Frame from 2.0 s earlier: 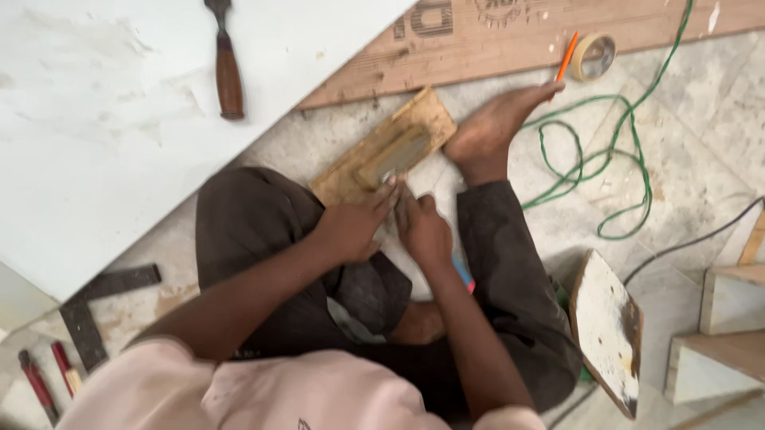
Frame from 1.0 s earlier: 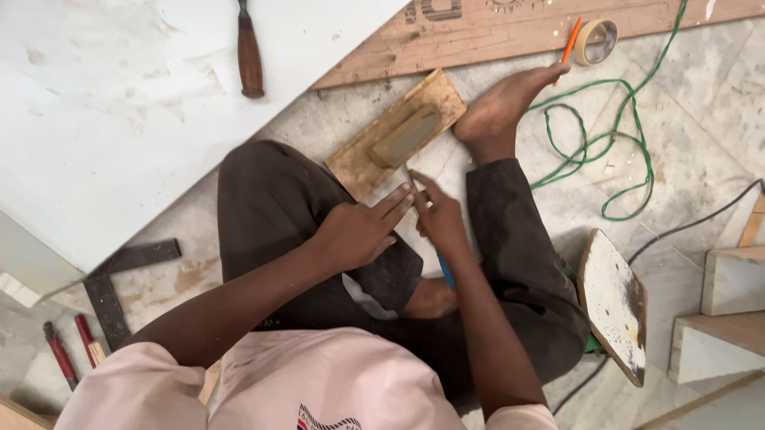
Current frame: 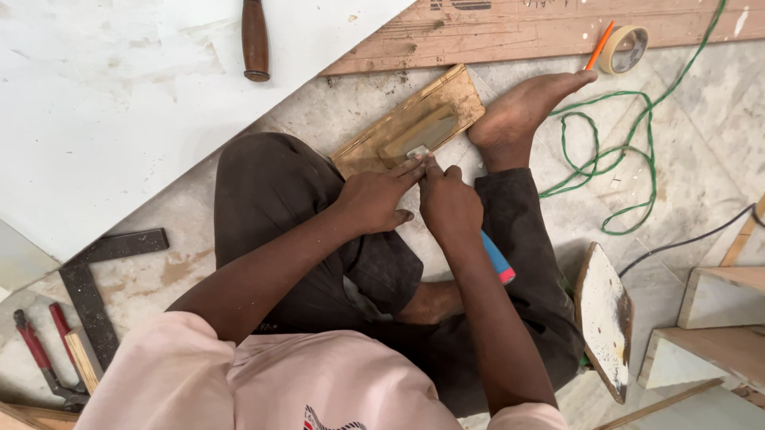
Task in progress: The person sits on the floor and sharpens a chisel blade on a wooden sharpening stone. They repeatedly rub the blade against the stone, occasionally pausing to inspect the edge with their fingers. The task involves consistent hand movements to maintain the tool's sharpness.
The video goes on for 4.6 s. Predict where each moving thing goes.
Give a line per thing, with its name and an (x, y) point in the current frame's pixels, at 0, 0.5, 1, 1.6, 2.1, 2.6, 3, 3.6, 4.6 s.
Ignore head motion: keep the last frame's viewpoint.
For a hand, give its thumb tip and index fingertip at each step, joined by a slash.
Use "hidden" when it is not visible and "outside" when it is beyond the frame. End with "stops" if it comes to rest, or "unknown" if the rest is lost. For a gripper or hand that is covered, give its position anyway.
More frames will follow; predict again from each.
chisel with blue and red handle: (457, 209) (466, 200) (472, 182) (462, 199) (454, 204) (466, 196) (468, 197) (453, 234) (465, 187)
left hand: (406, 219)/(421, 163) (411, 208)/(431, 155) (421, 195)/(441, 139) (416, 206)/(441, 144) (401, 214)/(422, 156) (410, 205)/(433, 145) (408, 208)/(430, 150) (391, 242)/(410, 189) (419, 199)/(438, 146)
right hand: (425, 180)/(432, 156) (439, 168)/(442, 147) (446, 157)/(448, 137) (442, 165)/(443, 144) (429, 181)/(429, 148) (443, 162)/(445, 142) (444, 164)/(447, 147) (414, 197)/(412, 179) (447, 158)/(451, 131)

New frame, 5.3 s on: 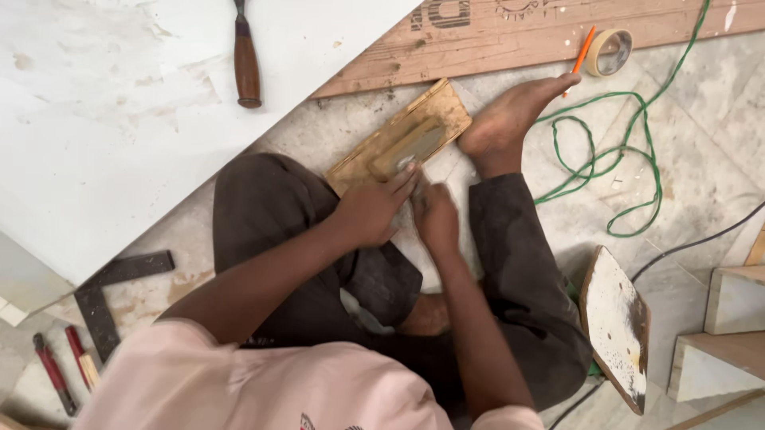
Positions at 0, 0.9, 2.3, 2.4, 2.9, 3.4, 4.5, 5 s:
chisel with blue and red handle: (430, 213) (485, 107) (529, 79) (527, 74) (535, 89) (541, 100) (524, 99) (544, 117)
left hand: (392, 227)/(412, 177) (461, 160)/(459, 142) (441, 143)/(437, 128) (441, 144)/(437, 130) (440, 141)/(436, 129) (441, 140)/(437, 128) (439, 144)/(435, 132) (438, 144)/(432, 132)
right hand: (415, 195)/(419, 173) (481, 121)/(500, 101) (522, 116)/(535, 72) (518, 110)/(532, 65) (533, 109)/(558, 83) (533, 129)/(551, 93) (527, 131)/(525, 85) (550, 146)/(547, 106)

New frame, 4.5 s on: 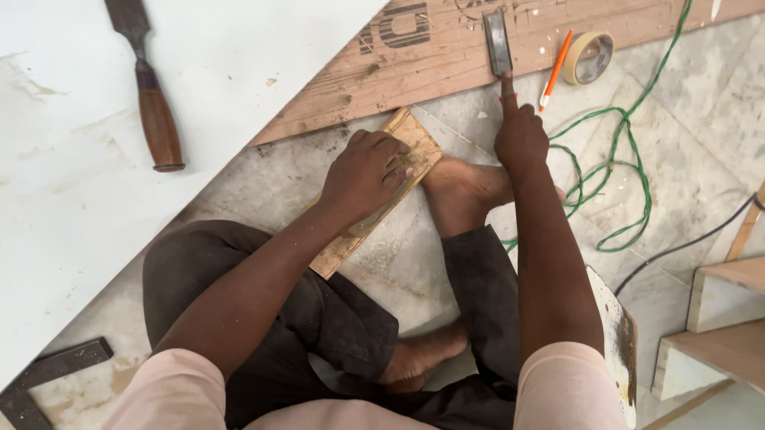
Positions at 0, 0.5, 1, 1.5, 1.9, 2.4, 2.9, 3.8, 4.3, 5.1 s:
chisel with blue and red handle: (508, 90) (531, 108) (531, 113) (532, 120) (535, 112) (518, 93) (537, 108) (518, 101) (542, 126) (426, 280)
left hand: (410, 171)/(405, 153) (408, 169)/(401, 152) (407, 168)/(400, 148) (408, 164)/(400, 145) (409, 171)/(404, 151) (414, 173)/(407, 153) (412, 172)/(407, 153) (411, 170)/(405, 150) (412, 167)/(406, 147) (420, 300)/(419, 284)
right hand: (512, 127)/(509, 73) (536, 143)/(533, 95) (536, 147)/(547, 99) (535, 154)/(541, 121) (527, 145)/(547, 118) (526, 130)/(527, 83) (565, 143)/(541, 97) (524, 136)/(531, 109) (550, 160)/(561, 135) (406, 301)/(409, 256)

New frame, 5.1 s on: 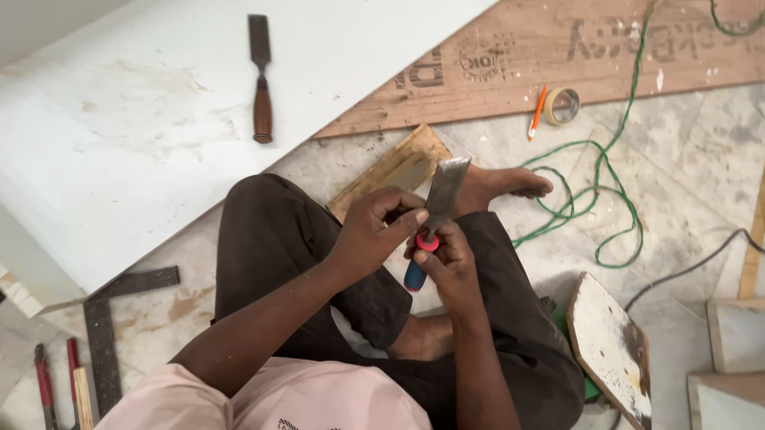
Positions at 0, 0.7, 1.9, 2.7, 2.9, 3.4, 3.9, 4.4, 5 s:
chisel with blue and red handle: (432, 227) (437, 252) (438, 243) (435, 242) (426, 231) (468, 247) (452, 249) (456, 258) (458, 257)
left hand: (423, 216)/(424, 215) (449, 242)/(442, 229) (464, 220)/(447, 229) (457, 221)/(444, 228) (443, 208)/(442, 225) (420, 268)/(420, 242) (418, 270)/(423, 225) (422, 278)/(426, 229) (428, 277)/(428, 230)
right hand: (420, 255)/(424, 229) (411, 267)/(418, 231) (411, 247)/(425, 223) (407, 246)/(422, 224) (406, 246)/(420, 224) (452, 255)/(475, 233) (464, 269)/(440, 237) (445, 258)/(444, 225) (432, 242)/(434, 219)

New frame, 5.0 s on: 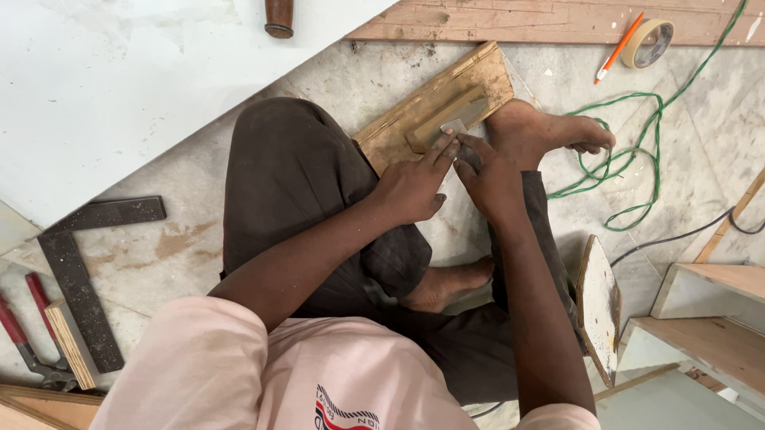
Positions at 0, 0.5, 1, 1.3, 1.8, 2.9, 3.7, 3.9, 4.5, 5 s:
chisel with blue and red handle: (482, 185) (497, 184) (509, 183) (517, 177) (500, 204) (522, 174) (516, 182) (500, 202) (512, 181) (502, 196)
left hand: (438, 200)/(450, 144) (440, 198)/(455, 136) (448, 190)/(467, 131) (449, 197)/(467, 135) (435, 217)/(453, 161) (460, 193)/(470, 133) (468, 190)/(478, 129) (450, 214)/(465, 146) (461, 197)/(478, 133) (450, 210)/(471, 144)
right hand: (457, 163)/(464, 132) (464, 156)/(465, 131) (476, 146)/(476, 127) (477, 148)/(479, 132) (462, 177)/(462, 146) (474, 146)/(476, 117) (486, 140)/(488, 128) (475, 154)/(479, 130) (479, 150)/(480, 129) (470, 160)/(469, 132)

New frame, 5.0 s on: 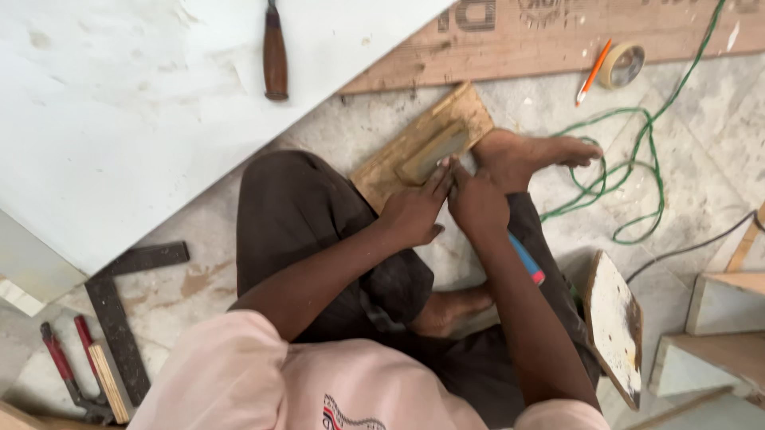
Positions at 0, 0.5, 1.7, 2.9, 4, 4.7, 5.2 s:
chisel with blue and red handle: (488, 215) (485, 211) (496, 199) (501, 184) (484, 223) (483, 221) (499, 197)
left hand: (441, 232)/(452, 170) (444, 227)/(447, 174) (441, 225)/(451, 166) (453, 205)/(463, 142) (430, 235)/(452, 176) (430, 226)/(454, 172) (441, 206)/(462, 152)
right hand: (455, 185)/(451, 160) (454, 190)/(455, 159) (465, 167)/(465, 153) (470, 154)/(469, 136) (461, 183)/(457, 162) (456, 180)/(453, 168) (468, 166)/(467, 155)

